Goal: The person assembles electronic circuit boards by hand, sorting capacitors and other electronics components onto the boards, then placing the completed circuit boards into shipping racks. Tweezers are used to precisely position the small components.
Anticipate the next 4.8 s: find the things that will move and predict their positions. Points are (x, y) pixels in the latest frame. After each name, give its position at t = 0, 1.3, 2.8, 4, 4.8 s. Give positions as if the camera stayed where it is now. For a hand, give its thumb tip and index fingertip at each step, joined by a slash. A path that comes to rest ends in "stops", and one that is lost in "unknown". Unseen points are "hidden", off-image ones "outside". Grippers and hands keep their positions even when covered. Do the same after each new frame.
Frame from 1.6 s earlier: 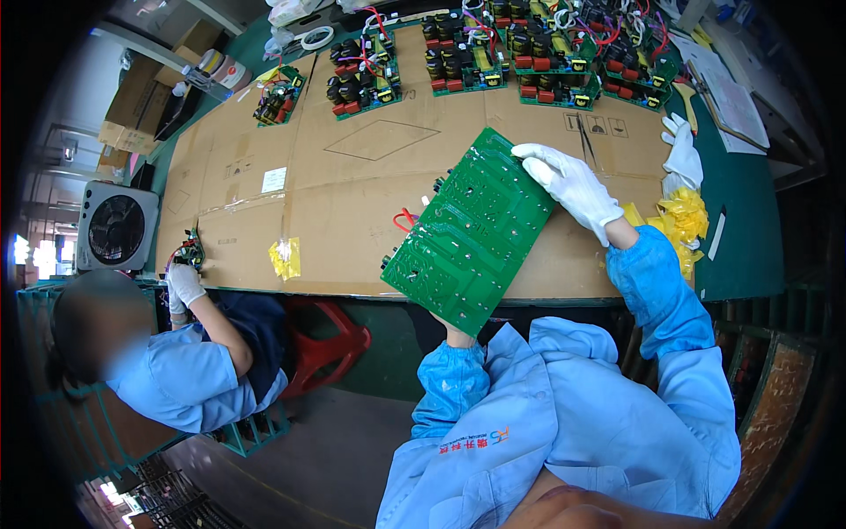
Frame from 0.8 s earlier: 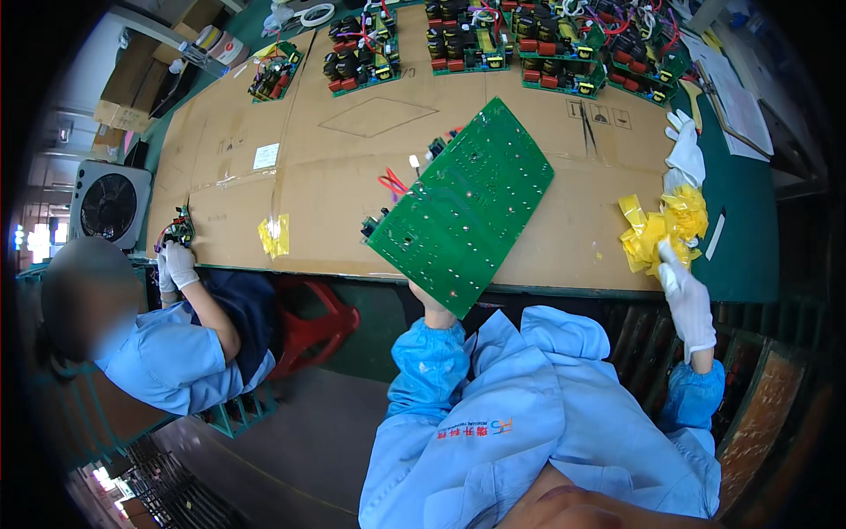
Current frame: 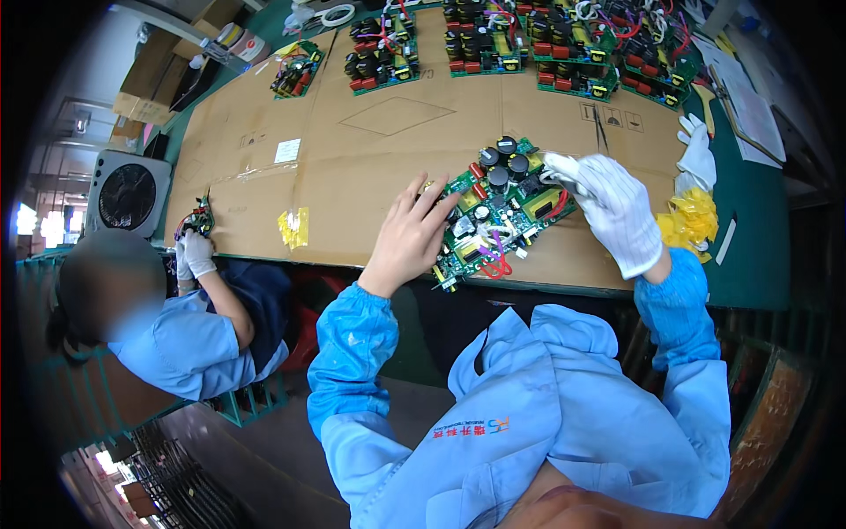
green circuit board with capacitors and wires: (467, 241) (456, 241) (464, 207) (461, 236) (459, 239)
green circuit board with capacitors and wires: (522, 188) (515, 209) (603, 150) (585, 171) (585, 171)
left hand: (441, 227)/(455, 194) (454, 197)/(448, 190) (454, 169)/(451, 167) (482, 204)/(465, 189) (483, 209)/(470, 192)
right hand: (581, 189)/(559, 159) (474, 181)/(481, 156) (579, 116)/(581, 101) (512, 234)/(498, 215) (519, 241)/(498, 222)

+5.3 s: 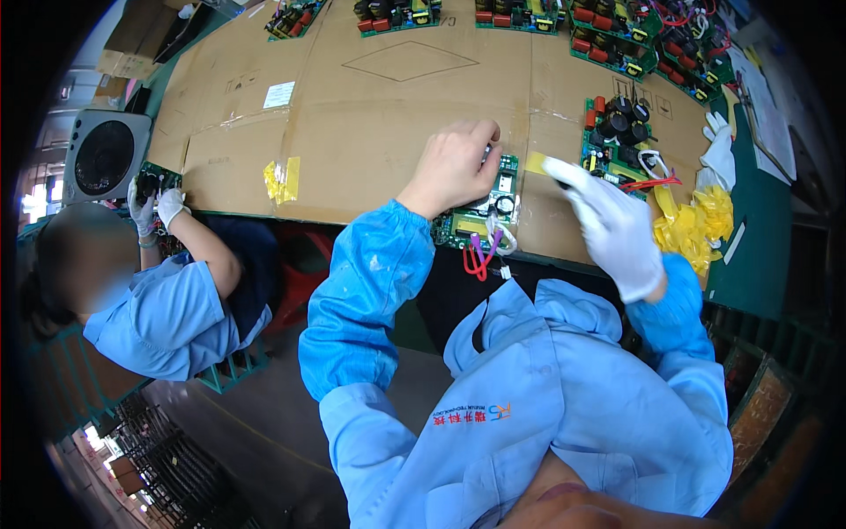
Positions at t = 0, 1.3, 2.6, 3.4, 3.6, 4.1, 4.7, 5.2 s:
small dark blade: hidden (533, 232) (511, 247) (513, 248) (512, 248) hidden hidden (695, 230)
long strip of yellow tape: (471, 226) (471, 226) (471, 226) (471, 226) (471, 226) (474, 223) (473, 224) (677, 188)
left hand: (498, 152)/(493, 144) (479, 195)/(480, 165) (484, 255)/(488, 249) (492, 257)/(498, 247) stops
right hand: (580, 200)/(562, 172) (541, 249)/(536, 220) (530, 259)/(517, 228) (537, 261)/(519, 230) (539, 261)/(525, 236) (537, 243)/(523, 216) (534, 236)/(496, 215) (692, 244)/(691, 216)

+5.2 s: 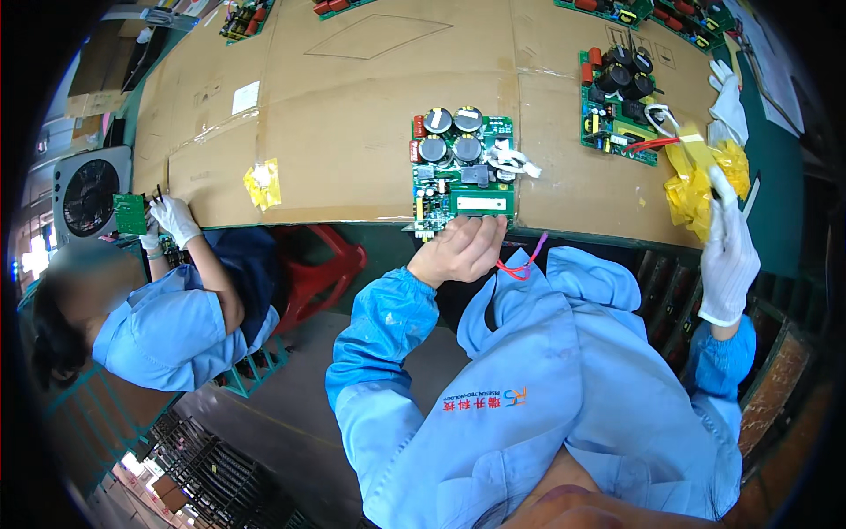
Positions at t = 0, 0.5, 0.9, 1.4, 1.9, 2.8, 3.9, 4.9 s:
green circuit board with capacitors and wires: (463, 172) (468, 183) (454, 191) (449, 194) (471, 188) (474, 185) (156, 220) (156, 220)
green circuit board with capacitors and wires: (619, 104) (619, 104) (619, 104) (619, 104) (619, 104) (619, 104) (619, 104) (483, 154)
small dark blade: (715, 193) (538, 202) (555, 190) (576, 175) (542, 198) hidden (630, 196) (565, 186)
left hand: (492, 231)/(501, 220) (498, 229)/(507, 213) (498, 227)/(508, 214) (492, 235)/(502, 211) (507, 257)/(515, 239) (456, 186)/(466, 132) (335, 26)/(318, 1) (471, 150)/(469, 117)
right hand: (712, 208)/(710, 176) (562, 217)/(542, 178) (549, 211)/(518, 183) (596, 183)/(572, 154) (567, 215)/(539, 183) (706, 202)/(700, 173) (629, 208)/(642, 173) (582, 199)/(584, 181)

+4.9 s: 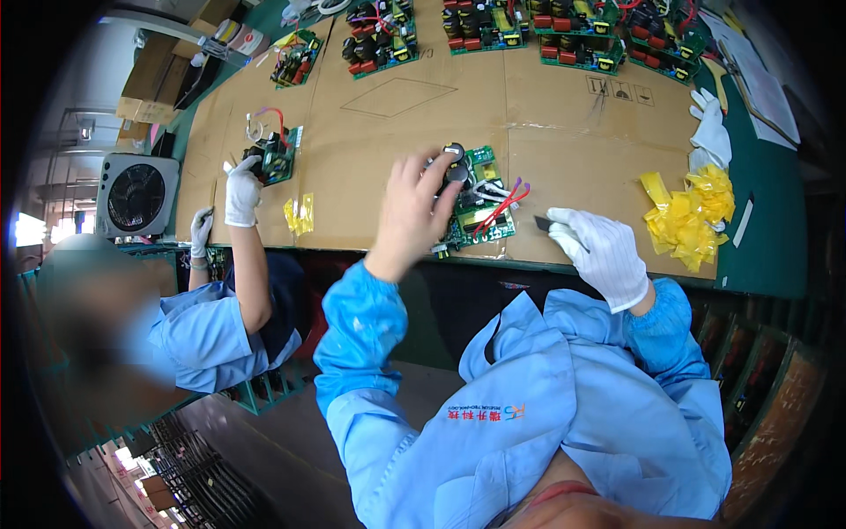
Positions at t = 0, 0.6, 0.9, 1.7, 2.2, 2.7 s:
small dark blade: (543, 224) (522, 229) (524, 228) hidden hidden hidden
left hand: (462, 196)/(459, 169) (496, 237)/(494, 211) (496, 240)/(496, 216) (489, 251)/(503, 236) stops
right hand: (559, 234)/(560, 218) (540, 237)/(537, 218) (544, 236)/(545, 221) (549, 243)/(547, 232) (544, 212)/(530, 197) (547, 234)/(532, 224)

